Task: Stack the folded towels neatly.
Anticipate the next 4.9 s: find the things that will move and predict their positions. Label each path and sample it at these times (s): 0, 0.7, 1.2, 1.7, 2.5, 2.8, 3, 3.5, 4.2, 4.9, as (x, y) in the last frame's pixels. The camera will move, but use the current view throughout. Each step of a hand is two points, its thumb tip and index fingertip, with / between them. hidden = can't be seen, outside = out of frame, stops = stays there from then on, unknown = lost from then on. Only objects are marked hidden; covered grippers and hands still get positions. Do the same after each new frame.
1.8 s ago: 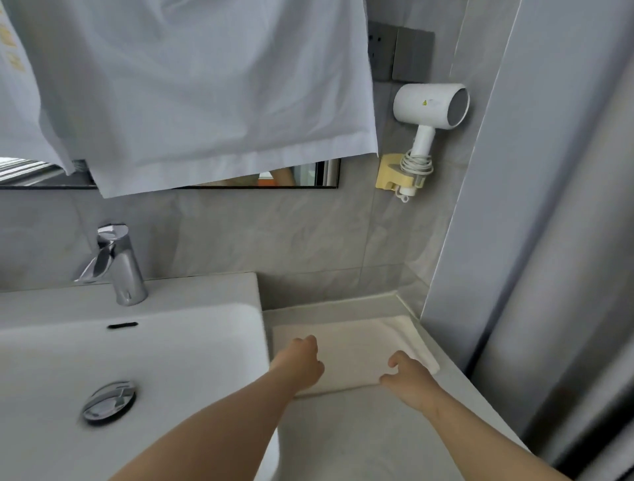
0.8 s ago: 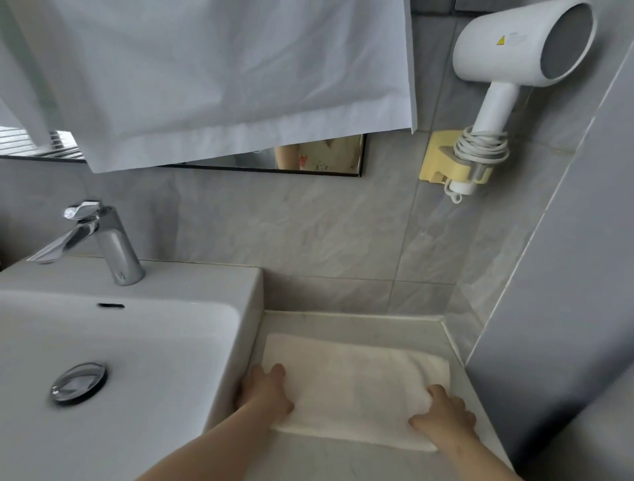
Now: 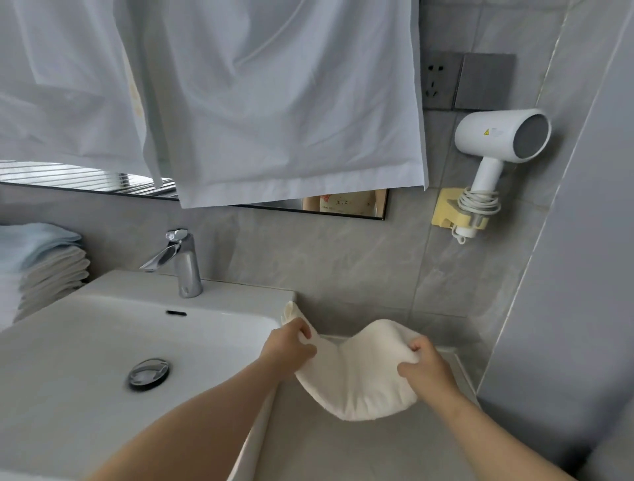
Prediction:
cream folded towel: (352, 373) (186, 350) outside outside outside outside outside outside outside outside
left hand: (309, 344)/(309, 335) (117, 334)/(124, 319) outside outside outside outside outside outside outside outside
right hand: (403, 369)/(406, 352) (252, 341)/(260, 320) outside outside outside outside outside (20, 244)/(30, 230) (21, 243)/(36, 249) (46, 251)/(65, 258)

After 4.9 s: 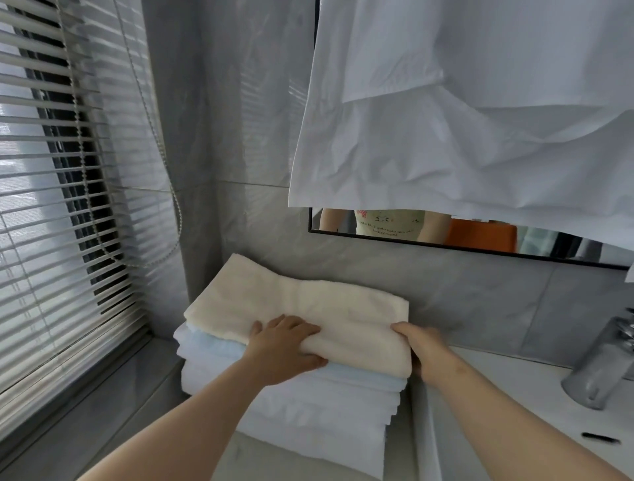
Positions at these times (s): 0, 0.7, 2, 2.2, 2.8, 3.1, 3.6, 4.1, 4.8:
light blue folded towel: (332, 373) (332, 373) (332, 373) (332, 373) (332, 373) (299, 358) (297, 360) (302, 363) (303, 364)
left hand: (325, 354)/(319, 322) (273, 340)/(269, 346) (236, 287)/(214, 311) (216, 293)/(210, 300) (209, 312)/(189, 325) (237, 311)/(208, 320) (234, 316)/(211, 319) (235, 312)/(214, 313) (243, 310)/(217, 334)
right hand: (387, 327)/(394, 333) (393, 351)/(400, 359) (385, 335)/(381, 333) (390, 325)/(392, 330) (376, 332)/(373, 340) (368, 338)/(372, 339) (375, 339)/(376, 340) (378, 339)/(385, 347) (390, 346)/(398, 356)

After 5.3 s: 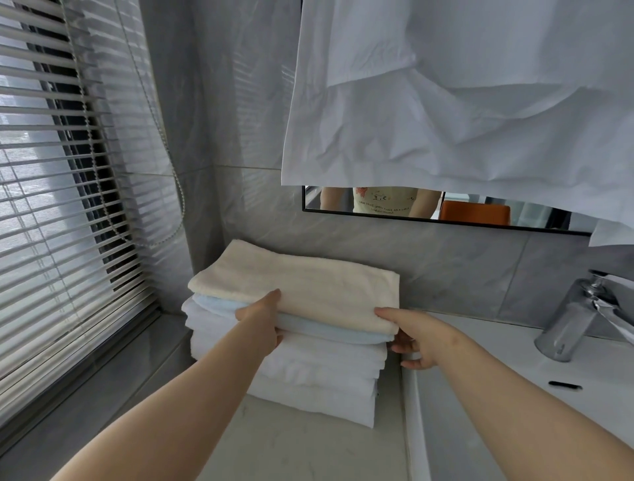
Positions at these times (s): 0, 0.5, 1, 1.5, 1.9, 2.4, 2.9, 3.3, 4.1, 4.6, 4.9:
cream folded towel: (300, 288) (301, 288) (300, 284) (301, 288) (300, 286) (301, 287) (297, 296) (293, 274) (296, 291) stops
light blue folded towel: (302, 326) (302, 327) (301, 321) (301, 327) (301, 323) (297, 322) (290, 332) (288, 314) (292, 326) stops
left hand: (278, 287)/(255, 308) (279, 287)/(257, 306) (279, 286)/(259, 305) (278, 286)/(256, 305) (267, 279)/(246, 298) (242, 264)/(219, 283) (221, 269)/(200, 291) (208, 255)/(199, 261) (214, 278)/(196, 286) (248, 279)/(207, 306) (243, 286)/(203, 312)
right hand: (370, 312)/(380, 326) (375, 310)/(384, 319) (382, 294)/(390, 296) (377, 313)/(385, 324) (367, 302)/(369, 310) (358, 286)/(352, 299) (354, 299)/(351, 309) (362, 279)/(365, 281) (365, 303)/(367, 308) (363, 306)/(380, 295) (379, 307)/(385, 315)

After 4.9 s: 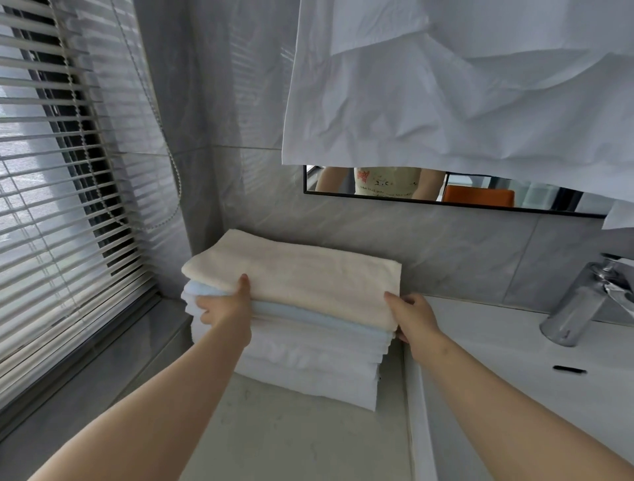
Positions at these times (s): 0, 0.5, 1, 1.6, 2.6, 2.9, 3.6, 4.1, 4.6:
light blue folded towel: (297, 314) (297, 313) (297, 312) (297, 304) (300, 311) (297, 312) (298, 302) (297, 309) (295, 309)
left hand: (243, 271)/(203, 297) (250, 273)/(223, 296) (239, 267)/(218, 276) (225, 254)/(206, 266) (221, 274)/(196, 269) (229, 274)/(189, 287) (260, 266)/(245, 288) (239, 269)/(211, 285) (235, 270)/(207, 294)
right hand: (383, 292)/(389, 300) (380, 309)/(382, 325) (381, 294)/(378, 298) (374, 274)/(377, 284) (380, 291)/(382, 292) (378, 302)/(383, 313) (371, 284)/(374, 292) (371, 308)/(375, 321) (372, 306)/(381, 324)

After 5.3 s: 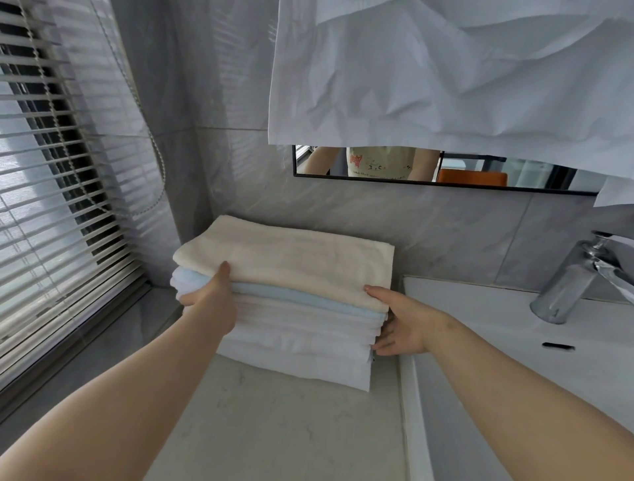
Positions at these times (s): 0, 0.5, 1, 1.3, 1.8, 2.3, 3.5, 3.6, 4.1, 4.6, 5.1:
cream folded towel: (290, 260) (289, 258) (289, 262) (288, 262) (289, 263) (290, 262) (290, 262) (293, 262) (296, 261) (297, 258) (287, 244)
light blue folded towel: (287, 295) (287, 293) (285, 297) (284, 297) (285, 298) (285, 296) (283, 299) (286, 297) (290, 293) (289, 290) (281, 278)
left hand: (227, 253)/(196, 284) (232, 260)/(211, 285) (232, 250)/(198, 261) (229, 252)/(213, 281) (235, 260)/(216, 295) (252, 262)/(239, 295) (257, 269)/(233, 308) (261, 268)/(237, 308) (289, 271)/(280, 319) (221, 250)/(178, 292) (207, 244)/(189, 266)
right hand: (360, 292)/(363, 318) (359, 287)/(370, 306) (353, 298)/(361, 308) (355, 296)/(362, 311) (358, 294)/(357, 317) (354, 293)/(356, 308) (356, 300)/(356, 310) (361, 298)/(361, 309) (367, 286)/(367, 295) (368, 286)/(364, 296) (363, 273)/(357, 272)

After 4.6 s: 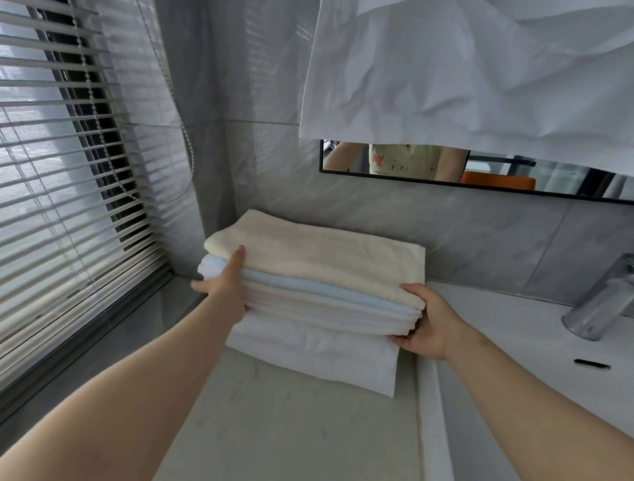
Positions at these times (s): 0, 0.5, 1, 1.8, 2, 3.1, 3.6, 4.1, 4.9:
cream folded towel: (320, 255) (310, 240) (311, 258) (313, 260) (313, 258) (316, 257) (317, 254) (314, 256) (312, 259)
light blue folded towel: (313, 288) (305, 275) (306, 293) (307, 296) (309, 292) (303, 293) stops
left hand: (245, 243)/(201, 282) (231, 237)/(211, 257) (226, 250)/(207, 284) (266, 262)/(227, 295) (267, 261)/(228, 293) (304, 312)/(323, 258) (305, 312)/(321, 249) (261, 296)/(270, 246) (254, 305)/(271, 251)
right hand: (392, 288)/(387, 298) (388, 274)/(381, 273) (407, 292)/(392, 307) (378, 337)/(384, 326) (385, 331)/(395, 320) (354, 319)/(348, 262) (302, 304)/(319, 247) (315, 295)/(308, 258) (335, 312)/(325, 264)

